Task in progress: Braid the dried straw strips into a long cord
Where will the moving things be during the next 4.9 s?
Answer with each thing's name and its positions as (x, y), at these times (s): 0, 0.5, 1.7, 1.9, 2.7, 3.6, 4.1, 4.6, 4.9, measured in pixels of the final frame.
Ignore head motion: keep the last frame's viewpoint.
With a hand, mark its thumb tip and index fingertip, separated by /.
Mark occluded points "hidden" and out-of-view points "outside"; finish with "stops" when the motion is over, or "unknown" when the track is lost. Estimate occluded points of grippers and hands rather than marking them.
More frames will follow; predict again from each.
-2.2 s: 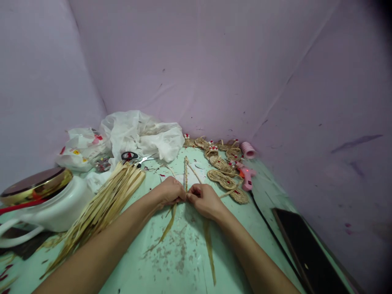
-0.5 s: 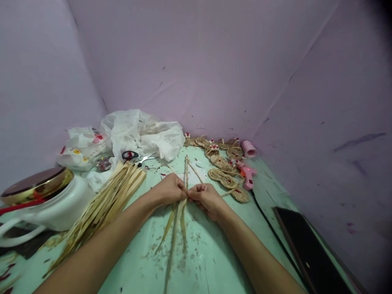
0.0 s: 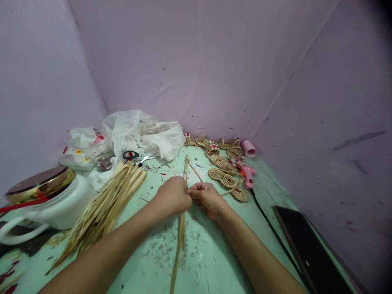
left hand: (187, 200)/(187, 202) (194, 208)/(192, 211) (191, 195)/(189, 198) (188, 198)/(184, 201) (188, 197)/(187, 199) (190, 212)/(191, 215) (186, 195)/(188, 200) (188, 195)/(190, 200) (192, 197)/(191, 201)

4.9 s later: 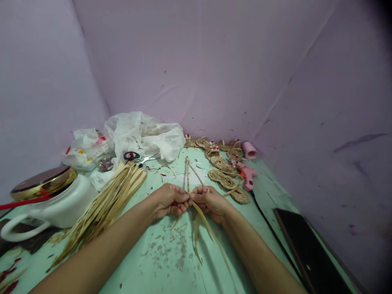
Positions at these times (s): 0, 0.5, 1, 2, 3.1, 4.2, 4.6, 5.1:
dried straw strip: hidden hidden hidden hidden hidden (117, 200) (124, 185) (153, 224)
left hand: (191, 198)/(190, 202) (191, 201)/(185, 202) (186, 202)/(185, 205) (182, 203)/(184, 206) (133, 175)/(132, 176) (134, 164)/(134, 166) (134, 136)/(133, 139) (184, 202)/(179, 202)
right hand: (188, 197)/(192, 200) (188, 203)/(189, 201) (191, 207)/(188, 210) (187, 201)/(188, 203) stops

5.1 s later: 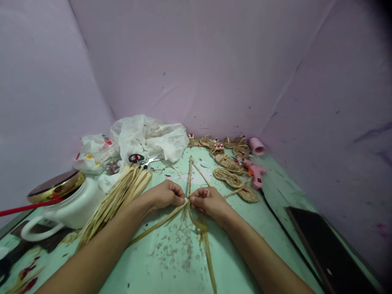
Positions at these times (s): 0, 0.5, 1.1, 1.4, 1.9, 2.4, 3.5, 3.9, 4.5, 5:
dried straw strip: (158, 225) (160, 224) (160, 228) (160, 230) (166, 232) (169, 230) (172, 253) (175, 252) (176, 253) (175, 258)
left hand: (188, 202)/(183, 202) (186, 202)/(186, 204) (184, 202)/(184, 209) (184, 204)/(184, 207) (192, 203)/(186, 204) (198, 199)/(191, 200) (180, 197)/(180, 194) (191, 201)/(187, 202) stops
right hand: (191, 200)/(192, 204) (191, 200)/(192, 204) (191, 200)/(192, 202) (191, 203)/(192, 203) (189, 201)/(191, 201) (191, 198)/(193, 198) (192, 200)/(193, 201) (192, 199)/(193, 201) (194, 200)/(192, 201) (195, 208)/(192, 211)

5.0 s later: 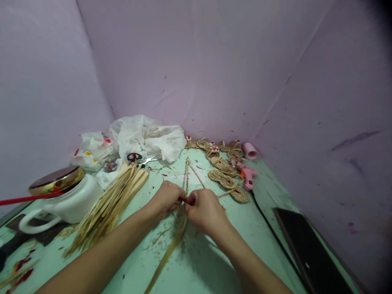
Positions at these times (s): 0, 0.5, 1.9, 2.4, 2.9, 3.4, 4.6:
left hand: (185, 199)/(180, 199) (188, 196)/(181, 198) (189, 203)/(185, 205) (187, 203)/(187, 204) (182, 205)/(181, 210) unknown
right hand: (190, 206)/(187, 209) (189, 201)/(190, 198) (188, 205)/(191, 205) (188, 203)/(189, 204) (187, 200)/(188, 204) (187, 200)/(190, 202) (188, 213)/(187, 219)

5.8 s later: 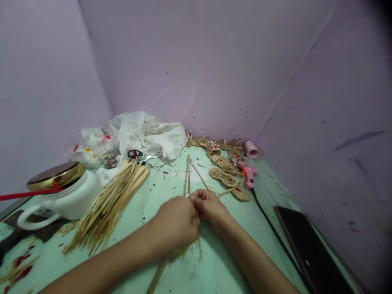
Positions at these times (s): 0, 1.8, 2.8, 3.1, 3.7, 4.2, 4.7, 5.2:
left hand: (193, 213)/(185, 218) (187, 203)/(186, 205) unknown
right hand: (188, 199)/(192, 201) (195, 196)/(193, 195) (188, 203)/(191, 204) (189, 205)/(190, 203) (190, 214)/(190, 219) (190, 203)/(190, 208) stops

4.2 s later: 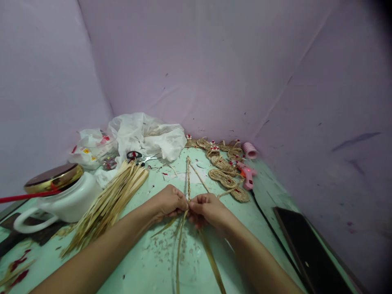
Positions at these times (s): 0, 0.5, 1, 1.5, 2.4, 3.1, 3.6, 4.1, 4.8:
dried straw strip: hidden hidden hidden (117, 211) (152, 224) (155, 228) (187, 256) (199, 254) (202, 258)
left hand: (187, 207)/(186, 210) (174, 210)/(174, 216) (141, 173)/(142, 173) (141, 179)/(140, 180) (177, 211)/(176, 211) (184, 208)/(181, 211) (188, 212)/(186, 214) (195, 212)/(188, 212) (190, 211)/(188, 214)

